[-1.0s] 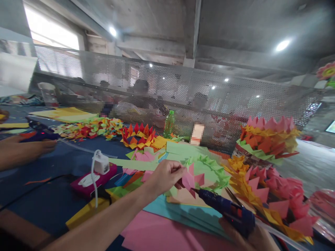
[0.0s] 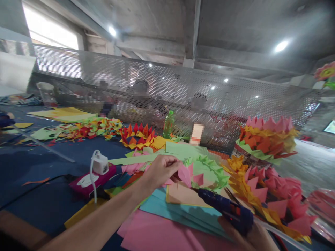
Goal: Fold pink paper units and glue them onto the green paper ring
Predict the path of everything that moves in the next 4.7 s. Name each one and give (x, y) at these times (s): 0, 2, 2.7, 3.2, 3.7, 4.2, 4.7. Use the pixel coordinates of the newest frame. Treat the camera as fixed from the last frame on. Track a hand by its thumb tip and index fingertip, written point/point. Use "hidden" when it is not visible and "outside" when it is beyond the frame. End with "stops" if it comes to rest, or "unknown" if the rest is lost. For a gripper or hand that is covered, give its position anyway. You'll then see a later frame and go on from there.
dark blue hot glue gun: (227, 207) outside outside stops
folded pink paper petal: (184, 174) (189, 179) (185, 172) (183, 164) (194, 179) (196, 201) (196, 211)
green paper ring: (207, 173) (207, 173) (206, 175) (195, 192) (202, 195) (205, 198) (203, 201)
left hand: (185, 164)/(181, 173) (192, 169)/(185, 179) (188, 160)/(184, 169) (185, 153)/(181, 162) (194, 173)/(191, 177) (193, 197)/(190, 203) (195, 205)/(193, 213)
right hand: (221, 217)/(220, 212) outside (210, 196)/(205, 185) (200, 218)/(198, 223) (209, 229)/(200, 233) (213, 239)/(199, 239) (210, 233)/(201, 241)

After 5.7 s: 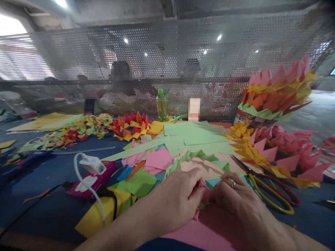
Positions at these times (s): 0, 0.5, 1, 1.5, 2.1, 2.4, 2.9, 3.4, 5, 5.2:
folded pink paper petal: (204, 193) (203, 192) (204, 192) (207, 195) (207, 197) (207, 199) (208, 200) (209, 203) (217, 157) (218, 156)
green paper ring: (203, 178) (206, 178) (208, 179) (211, 180) (210, 180) (210, 181) (211, 181) (214, 186) (213, 164) (214, 163)
left hand: (201, 187)/(201, 196) (209, 189)/(205, 200) (211, 192)/(203, 201) (217, 197)/(205, 207) (218, 200)/(206, 215) (217, 203)/(208, 216) (217, 205)/(213, 215) (211, 176)/(209, 176) unknown
right hand: (223, 200)/(223, 210) (224, 197)/(223, 205) (226, 200)/(221, 203) (221, 200)/(223, 204) (206, 204)/(213, 200) (206, 204)/(214, 201) (204, 204)/(215, 201) (204, 206)/(207, 204) (216, 173)/(218, 176) (216, 170)/(219, 177)

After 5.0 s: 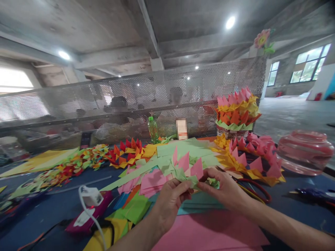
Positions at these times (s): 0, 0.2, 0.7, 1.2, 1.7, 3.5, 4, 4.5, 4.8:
folded pink paper petal: (197, 169) (197, 168) (198, 171) (181, 147) (186, 154) (190, 154) (192, 160) (195, 167) (197, 172)
green paper ring: (192, 175) (191, 174) (193, 176) (191, 191) (195, 201) (206, 209) (201, 193) (196, 179) (193, 172)
right hand: (197, 183)/(201, 186) (197, 180)/(202, 186) (196, 188)/(198, 184) (217, 156)/(211, 153) (201, 172)/(197, 164) (204, 166)/(209, 178) (210, 160)/(203, 163) (202, 187)/(199, 168) (199, 185)/(199, 177)

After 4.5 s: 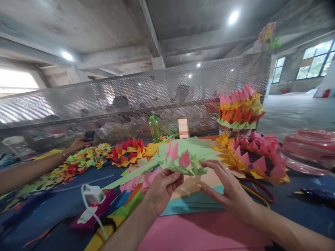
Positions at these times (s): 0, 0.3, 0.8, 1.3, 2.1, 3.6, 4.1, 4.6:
folded pink paper petal: (197, 166) (198, 171) (204, 177) (204, 179) (202, 185) (200, 183) (191, 171) (185, 163)
green paper ring: (197, 179) (194, 171) (197, 174) (198, 175) (197, 174) (196, 173) (195, 165) (194, 159)
right hand: (203, 186)/(201, 168) (201, 184)/(201, 176) (200, 183)/(199, 186) (201, 186)/(205, 195) (199, 190)/(201, 195) (199, 188)/(201, 192) (201, 194)/(199, 175) (206, 174)/(204, 174)

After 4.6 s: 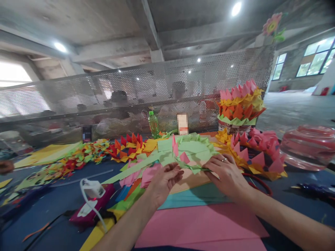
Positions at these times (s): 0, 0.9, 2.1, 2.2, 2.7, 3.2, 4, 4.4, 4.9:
small pink paper square: (152, 175) (160, 175) (193, 194) (192, 194) (193, 194) (193, 189) (198, 200) (199, 204) (197, 206)
left hand: (181, 168)/(177, 166) (160, 178)/(159, 176) (192, 199)/(198, 199) (193, 200)/(196, 201) (187, 200)/(194, 199) (183, 193)/(192, 193) (193, 208)/(189, 210) (195, 217)/(188, 220) (189, 207)/(184, 212)
right hand: (205, 170)/(203, 170) (201, 172)/(198, 164) (200, 194)/(198, 194) (201, 191)/(198, 194) (205, 194)/(202, 197) (206, 187)/(203, 195) (216, 202)/(212, 208) (209, 206)/(214, 213) (209, 204)/(218, 210)

